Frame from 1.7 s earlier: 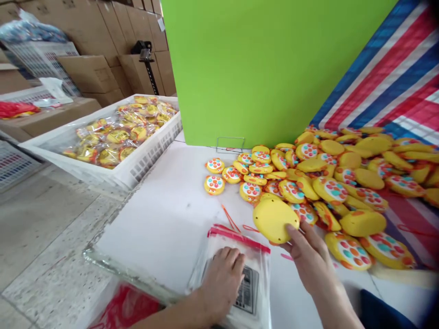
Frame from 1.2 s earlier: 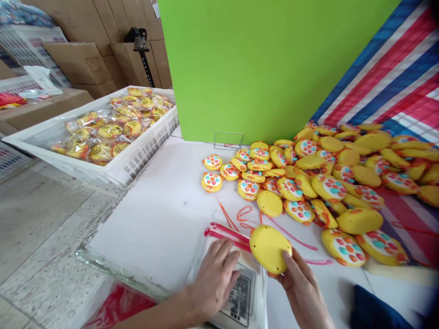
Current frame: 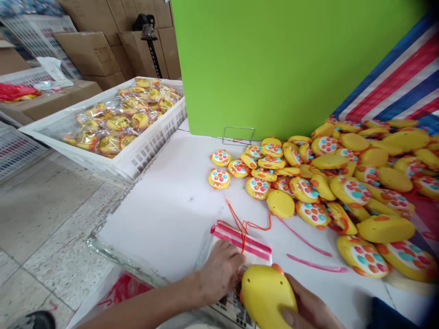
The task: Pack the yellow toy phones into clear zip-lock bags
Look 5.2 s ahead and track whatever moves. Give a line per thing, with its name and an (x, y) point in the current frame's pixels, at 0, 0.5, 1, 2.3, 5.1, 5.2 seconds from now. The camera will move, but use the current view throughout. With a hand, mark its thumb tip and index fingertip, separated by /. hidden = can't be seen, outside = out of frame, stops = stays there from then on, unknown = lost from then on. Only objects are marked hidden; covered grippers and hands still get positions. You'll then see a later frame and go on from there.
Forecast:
yellow toy phone: hidden (249, 253) (245, 281) (247, 298) hidden hidden
yellow toy phone: (219, 178) (219, 178) (219, 178) (219, 178) (255, 207) (256, 209)
clear bag with red strip: (233, 279) (236, 289) (236, 280) (240, 287) hidden hidden
thin wooden-handled tool: outside outside outside outside hidden (321, 261)
pink peel-off strip: hidden hidden hidden (321, 286) (378, 311) (378, 311)
left hand: (241, 265)/(244, 265) (243, 268)/(241, 270) (233, 239)/(230, 250) (234, 248)/(231, 250) (266, 201)/(250, 195) (269, 203)/(249, 193)

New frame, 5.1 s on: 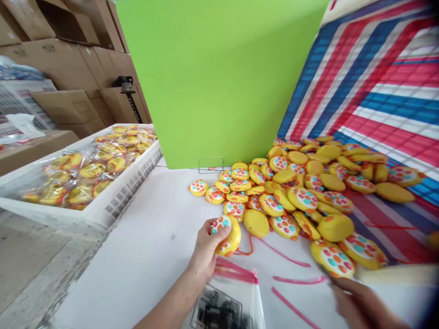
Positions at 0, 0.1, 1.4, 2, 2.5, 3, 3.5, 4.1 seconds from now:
yellow toy phone: (226, 234) (226, 236) (226, 240) (226, 242) (219, 241) (233, 252) (240, 232) (246, 236)
clear bag with red strip: (226, 302) (226, 302) (226, 302) (226, 302) (226, 302) (226, 302) (226, 302) (221, 326)
thin wooden-handled tool: hidden (290, 276) (287, 292) (290, 296) hidden hidden hidden hidden
left hand: (231, 226)/(223, 222) (233, 228)/(221, 220) (234, 234)/(221, 223) (236, 236)/(222, 224) (213, 224)/(236, 240) (228, 246)/(257, 260) (194, 261)/(194, 245) (226, 301)/(233, 284)

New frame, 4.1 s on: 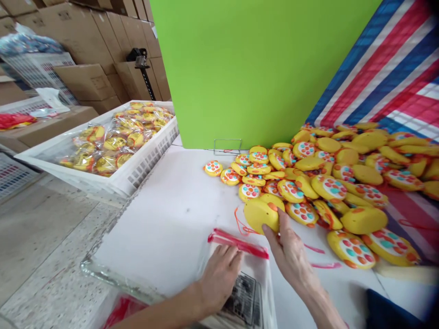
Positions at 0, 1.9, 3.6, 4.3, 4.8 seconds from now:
yellow toy phone: (263, 216) (251, 264) (249, 301) (249, 303) (247, 304)
clear bag with red strip: (237, 285) (227, 277) (241, 288) (244, 292) (241, 292)
pink peel-off strip: hidden hidden (249, 254) (321, 246) (321, 246)
left hand: (236, 268)/(244, 255) (225, 242)/(224, 248) (232, 258)/(239, 268) (231, 253)/(232, 260) (220, 251)/(220, 259)
right hand: (267, 224)/(272, 207) (266, 270)/(260, 242) (262, 253)/(261, 259) (265, 264)/(265, 264) (273, 279)/(269, 286)

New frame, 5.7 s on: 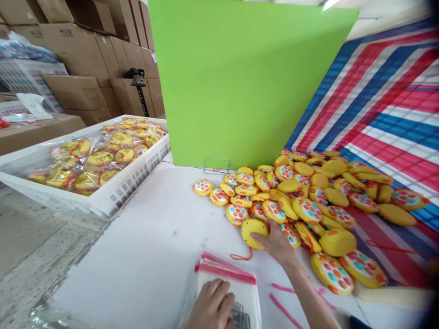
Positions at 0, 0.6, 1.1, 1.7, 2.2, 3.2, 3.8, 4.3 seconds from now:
yellow toy phone: (254, 233) (260, 251) (255, 261) (260, 280) (262, 296) outside outside outside
clear bag with red strip: (228, 298) (227, 301) (227, 314) (228, 319) (229, 327) stops
left hand: (232, 313)/(233, 298) (235, 311)/(236, 302) outside/(236, 306) (226, 304)/(232, 306) (228, 306)/(232, 312) (225, 275)/(224, 286) (223, 288)/(226, 304) (215, 284)/(219, 293)
right hand: (253, 231)/(262, 224) (258, 255)/(264, 245) (264, 265)/(258, 255) (269, 286)/(265, 269) (273, 298)/(264, 280) (244, 305)/(245, 327) (235, 282)/(232, 289) unknown

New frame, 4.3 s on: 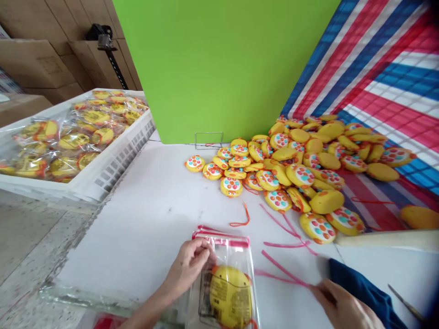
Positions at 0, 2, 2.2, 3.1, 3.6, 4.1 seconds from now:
yellow toy phone: (327, 201) (282, 206) (257, 219) (236, 240) (231, 260) (226, 291)
clear bag with red strip: hidden hidden (223, 257) (226, 282) (218, 280) (219, 282)

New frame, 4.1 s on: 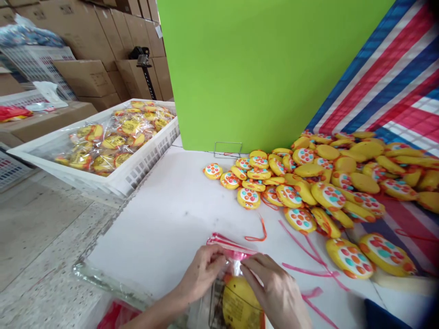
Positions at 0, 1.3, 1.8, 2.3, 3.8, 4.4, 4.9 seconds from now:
yellow toy phone: (349, 259) (349, 259) (349, 259) (340, 249) (258, 259) (246, 269) (240, 309)
clear bag with red strip: hidden hidden hidden (242, 283) (239, 297) (232, 294) (234, 296)
pink peel-off strip: (237, 257) (315, 287) stops
left hand: (230, 258)/(232, 266) (227, 257)/(224, 262) (217, 259)/(204, 260) (225, 262)/(228, 251) (239, 279)/(242, 285) (222, 253)/(224, 252) (231, 254)/(231, 261)
right hand: (245, 264)/(243, 274) (262, 273)/(265, 280) (305, 284)/(291, 277) (339, 259)/(339, 235) (267, 267)/(261, 247) (256, 275)/(249, 252) (237, 277)/(242, 293)

